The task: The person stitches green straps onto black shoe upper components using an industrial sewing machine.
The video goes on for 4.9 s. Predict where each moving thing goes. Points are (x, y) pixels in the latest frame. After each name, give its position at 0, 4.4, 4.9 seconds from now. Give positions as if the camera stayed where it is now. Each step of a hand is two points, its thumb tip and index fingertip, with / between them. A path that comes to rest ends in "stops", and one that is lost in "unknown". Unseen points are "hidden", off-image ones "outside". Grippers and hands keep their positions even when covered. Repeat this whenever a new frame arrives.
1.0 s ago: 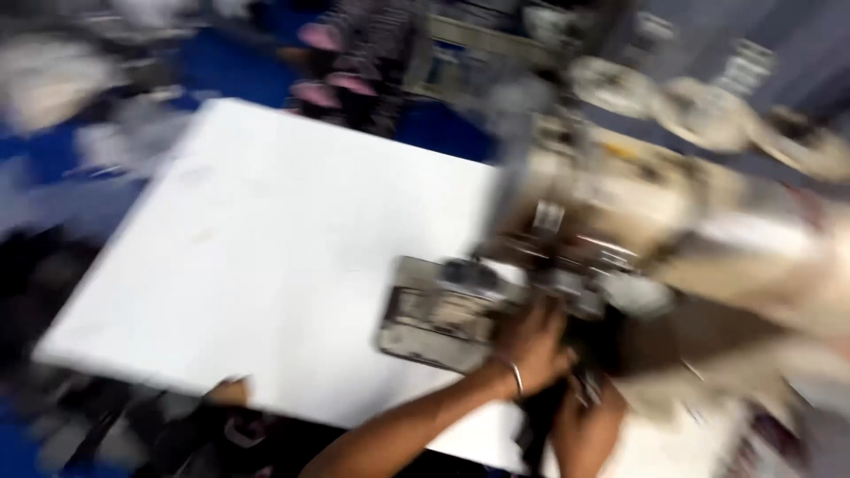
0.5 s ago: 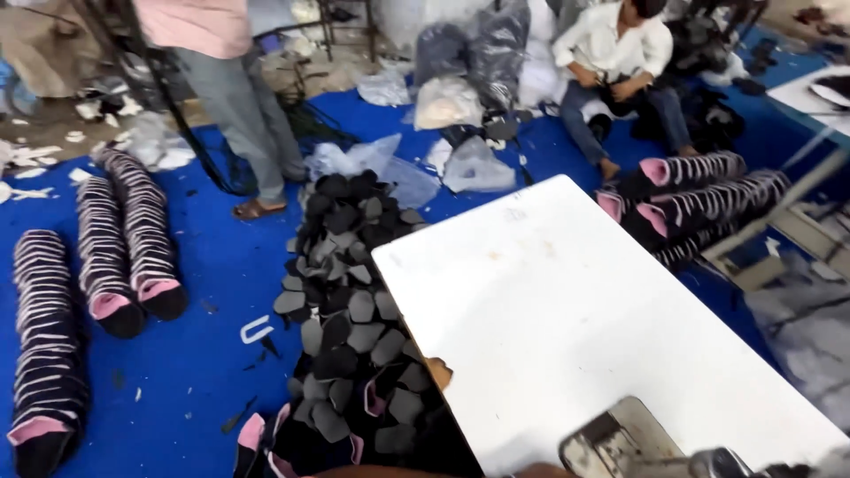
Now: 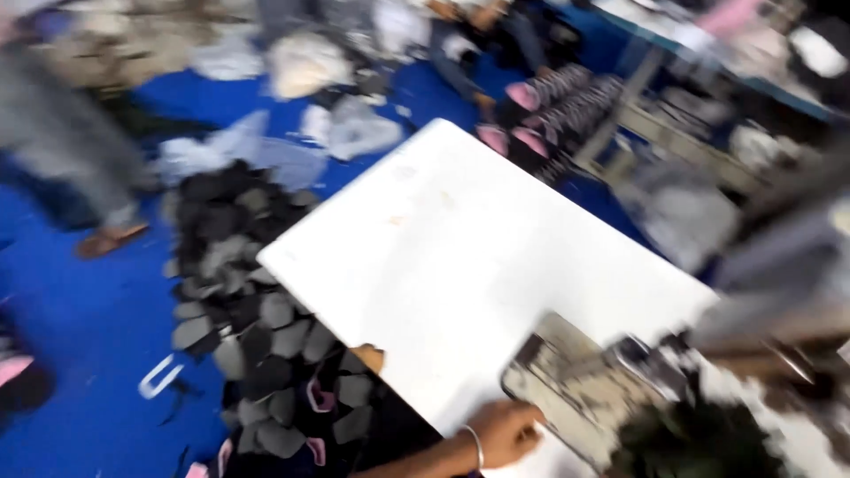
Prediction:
right hand: (580, 475)/(584, 464) (481, 377)/(488, 377) (476, 374)/(486, 373)

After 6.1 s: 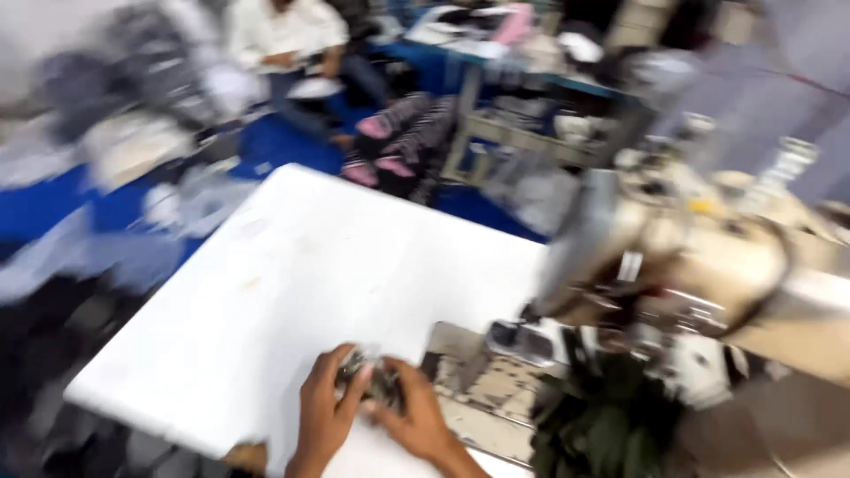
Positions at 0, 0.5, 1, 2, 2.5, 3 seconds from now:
small clear glass jar: (368, 378) (371, 373) (375, 368) (665, 363) hidden hidden

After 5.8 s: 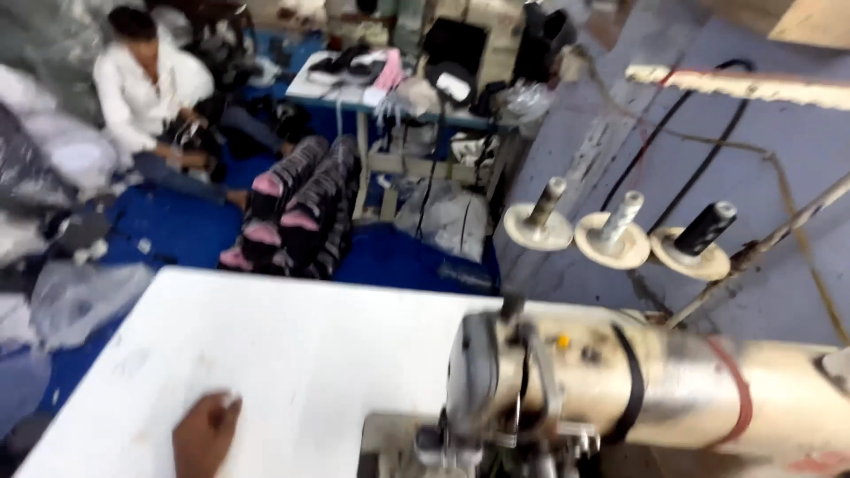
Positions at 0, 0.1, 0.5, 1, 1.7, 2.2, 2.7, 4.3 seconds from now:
left hand: (235, 398)/(222, 392) (221, 396)/(210, 395) (221, 414)/(208, 404) (241, 438)/(227, 421) (216, 401)/(226, 388) (240, 356)/(188, 339) (241, 373)/(211, 359) (234, 382)/(213, 366)

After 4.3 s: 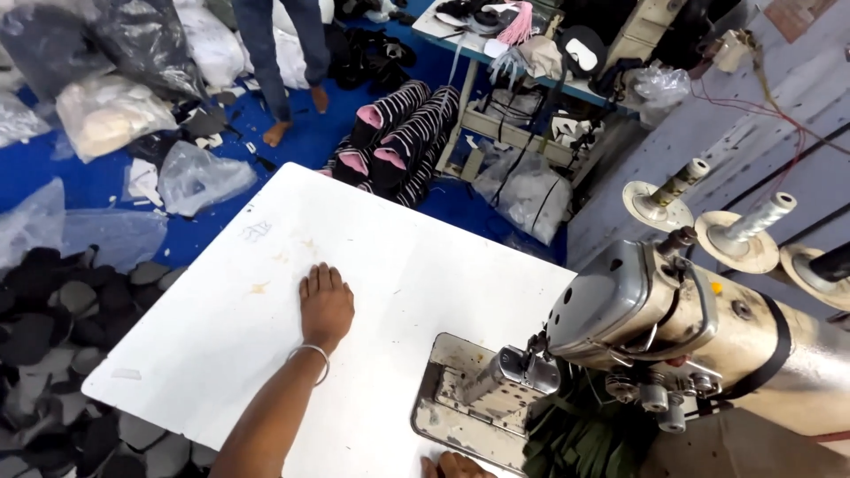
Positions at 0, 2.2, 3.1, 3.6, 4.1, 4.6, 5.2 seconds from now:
stack of black shoe uppers: hidden (307, 234) (326, 318) (325, 269) stops
black shoe upper: hidden hidden (290, 266) (255, 204) (377, 359) (411, 432) outside
left hand: (346, 288)/(332, 270) (364, 244)/(318, 208) (329, 297)/(304, 288) (254, 199)/(244, 199) (401, 407)/(397, 385) (417, 460)/(423, 421) outside/(496, 453)
right hand: (431, 463)/(448, 468) (434, 458)/(448, 464) (388, 413)/(403, 361) (348, 364)/(353, 321) (460, 399)/(440, 391) outside/(503, 428) outside

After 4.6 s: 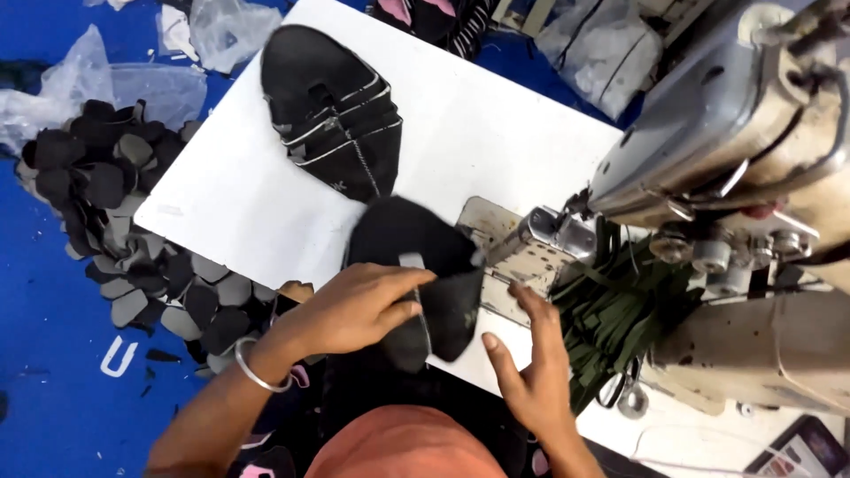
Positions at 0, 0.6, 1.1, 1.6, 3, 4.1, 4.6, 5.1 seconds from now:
black shoe upper: (414, 279) (508, 342) (534, 281) (553, 249) (538, 243) (545, 239) (545, 239) (534, 244)
single green strap: hidden hidden hidden hidden hidden hidden (542, 290) (534, 257)
left hand: (419, 305)/(429, 271) (493, 366)/(500, 307) (529, 274)/(532, 239) (546, 230)/(541, 213) (537, 285)/(557, 255) (548, 353)/(560, 331) (532, 296)/(540, 285) (525, 262)/(514, 220)
right hand: (487, 333)/(514, 286) (530, 344)/(535, 340) (557, 274)/(573, 267) (580, 237)/(592, 221) (579, 229)/(580, 224) (682, 284)/(693, 279) (561, 324)/(569, 318) (569, 281)/(568, 256)

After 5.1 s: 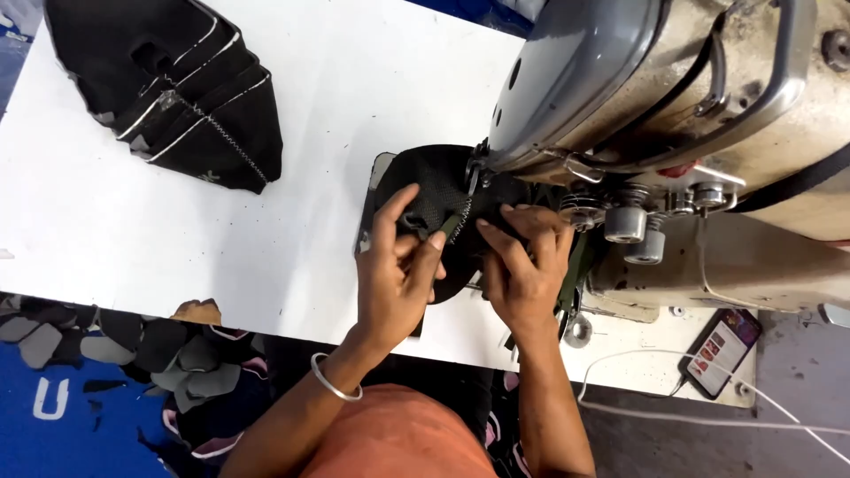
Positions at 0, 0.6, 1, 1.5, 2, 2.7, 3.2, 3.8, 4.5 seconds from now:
single green strap: (448, 231) (461, 226) (461, 234) (466, 229) (464, 226) (468, 216) (463, 213) (462, 210) (466, 219)
left hand: (438, 240)/(417, 191) (459, 238)/(464, 205) (456, 253)/(426, 200) (459, 243)/(405, 186) (457, 243)/(447, 204) (458, 239)/(467, 219) (462, 218)/(468, 199) (473, 212)/(463, 194) (470, 220)/(463, 202)
right hand: (493, 246)/(485, 222) (486, 248)/(480, 220) (487, 249)/(485, 229) (484, 250)/(487, 229) (483, 257)/(473, 225) (487, 255)/(474, 222) (487, 240)/(476, 202) (494, 204)/(515, 171) (494, 211)/(511, 182)

